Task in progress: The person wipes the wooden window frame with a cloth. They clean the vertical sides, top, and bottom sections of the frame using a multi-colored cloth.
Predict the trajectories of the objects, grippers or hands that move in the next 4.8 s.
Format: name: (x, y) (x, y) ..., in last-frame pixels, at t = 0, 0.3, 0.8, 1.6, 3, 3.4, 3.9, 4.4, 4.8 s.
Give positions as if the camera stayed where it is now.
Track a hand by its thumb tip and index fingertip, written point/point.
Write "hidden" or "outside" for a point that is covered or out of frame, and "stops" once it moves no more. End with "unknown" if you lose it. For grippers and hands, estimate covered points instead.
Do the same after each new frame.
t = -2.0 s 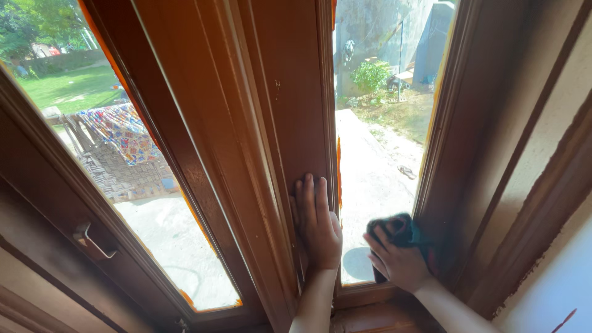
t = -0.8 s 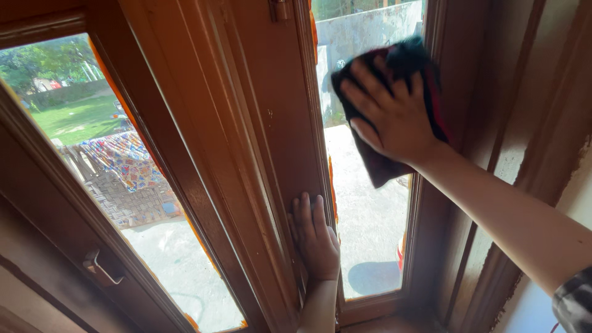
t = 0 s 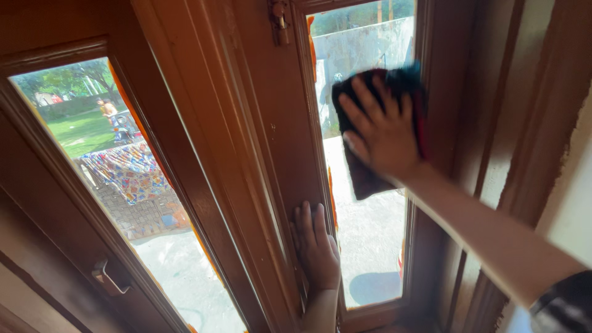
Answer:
black, red and green striped cloth: (381, 128) (390, 231) (383, 168) (386, 134) (364, 29) (392, 109) (365, 6) (404, 120) (394, 33)
left hand: (322, 233)/(317, 206) (325, 234)/(328, 203) (426, 201)/(412, 164) (414, 157)/(412, 120) (383, 73)/(394, 16) (401, 146)/(414, 107) (385, 41)/outside (424, 152)/(430, 119) (419, 61)/(404, 38)
right hand: (345, 139)/(342, 103) (376, 255)/(350, 240) (369, 166)/(363, 132) (423, 80)/(435, 38) (429, 84)/(423, 57) (421, 87)/(431, 59) outside (432, 3)/outside (438, 13)/outside

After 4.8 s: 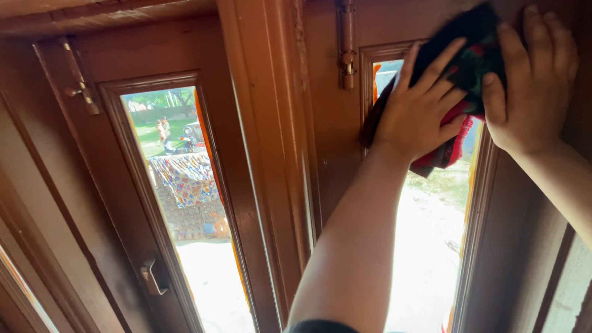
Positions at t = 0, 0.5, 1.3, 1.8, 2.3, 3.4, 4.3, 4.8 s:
black, red and green striped cloth: (442, 91) (409, 63) (427, 67) (436, 173) (473, 94) (442, 193) (444, 183) (398, 103)
left hand: (467, 121)/(453, 96) (420, 70)/(424, 45) (466, 82)/(451, 21) (474, 200)/(480, 153) (501, 110)/(509, 57) (485, 219)/(483, 166) (477, 207)/(486, 162) (434, 132)/(436, 74)
right hand: (490, 78)/(505, 35) (492, 82)/(493, 49) (493, 93)/(500, 52) (481, 102)/(510, 48) (481, 106)/(514, 52) (496, 94)/(507, 57) (499, 95)/(510, 62) (494, 98)/(505, 64)

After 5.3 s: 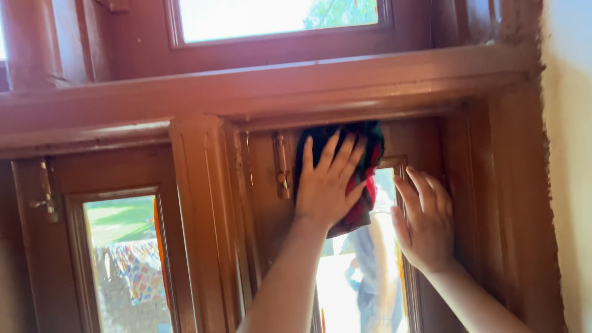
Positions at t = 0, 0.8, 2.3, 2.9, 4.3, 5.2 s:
black, red and green striped cloth: (339, 176) (356, 182) (373, 301) (365, 256) (372, 296) (368, 332)
left hand: (370, 186)/(367, 145) (389, 197)/(385, 151) (398, 332)/(407, 289) (398, 281)/(392, 235) outside/(295, 323) outside
right hand: (393, 207)/(398, 179) (391, 210)/(400, 176) (387, 214)/(389, 186) (394, 229)/(392, 202) (350, 312)/(340, 294) outside/(330, 312)

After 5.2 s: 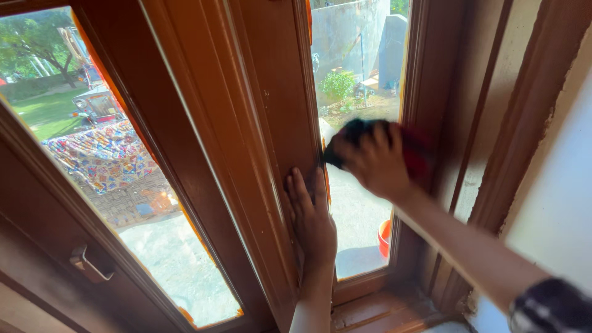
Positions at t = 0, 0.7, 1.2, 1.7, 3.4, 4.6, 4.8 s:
black, red and green striped cloth: (379, 153) (374, 221) (372, 59) (368, 242) (378, 128) (381, 286) (348, 296)
left hand: (315, 202)/(318, 169) (309, 201)/(307, 171) (314, 204)/(310, 171) (309, 205)/(309, 177) (322, 234)/(316, 214) (329, 325)/(319, 286) (331, 322)/(321, 286)
right hand: (345, 165)/(338, 143) (350, 238)/(331, 226) (332, 42)/(335, 11) (352, 255)/(334, 252) (353, 127)/(364, 95) (376, 297)/(374, 269) (345, 308)/(348, 275)

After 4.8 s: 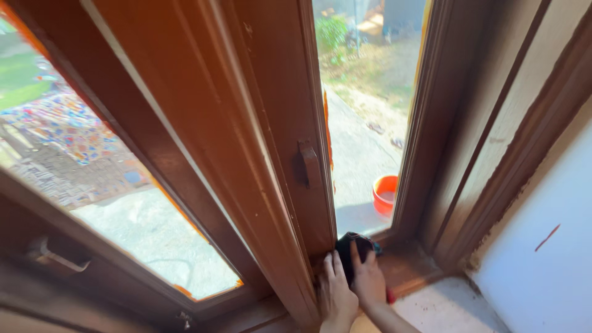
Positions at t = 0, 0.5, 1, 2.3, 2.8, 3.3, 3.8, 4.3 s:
black, red and green striped cloth: (359, 259) (355, 178) (385, 55) (345, 213) (419, 128) (361, 207) (456, 54) (415, 49)
left hand: (344, 287)/(331, 251) (373, 214)/(370, 174) (351, 215)/(317, 173) (348, 240)/(302, 199) (343, 239)/(310, 193) (341, 235)/(313, 193) (357, 211)/(320, 150) (344, 125)/(305, 54)
right hand: (356, 271)/(359, 238) (339, 201)/(344, 167) (349, 67)/outside (323, 183)/(308, 173) (411, 114)/(400, 85) (350, 220)/(346, 191) (415, 84)/(433, 22) (377, 80)/(374, 21)

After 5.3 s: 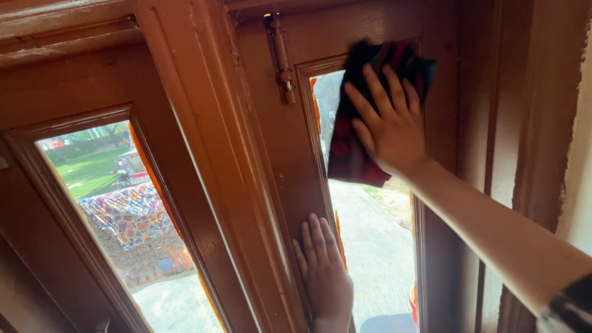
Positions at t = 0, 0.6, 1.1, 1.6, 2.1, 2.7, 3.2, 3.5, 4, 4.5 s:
black, red and green striped cloth: (377, 111) (374, 213) (421, 106) (401, 134) (352, 126) (371, 142) (349, 174) (356, 119) (384, 272) (357, 115)
left hand: (330, 258)/(318, 220) (327, 262)/(317, 225) (338, 255)/(331, 207) (306, 139)/(306, 81) (306, 137)/(306, 69) (304, 135)/(301, 82) (325, 202)/(302, 160) (339, 243)/(321, 195) (334, 255)/(321, 214) (334, 255)/(323, 215)
right hand: (355, 130)/(349, 95) (370, 228)/(346, 203) (393, 130)/(389, 73) (377, 164)/(366, 117) (333, 145)/(325, 98) (353, 154)/(350, 110) (343, 186)/(321, 154) (332, 144)/(328, 103) (390, 282)/(357, 267) (334, 133)/(334, 93)

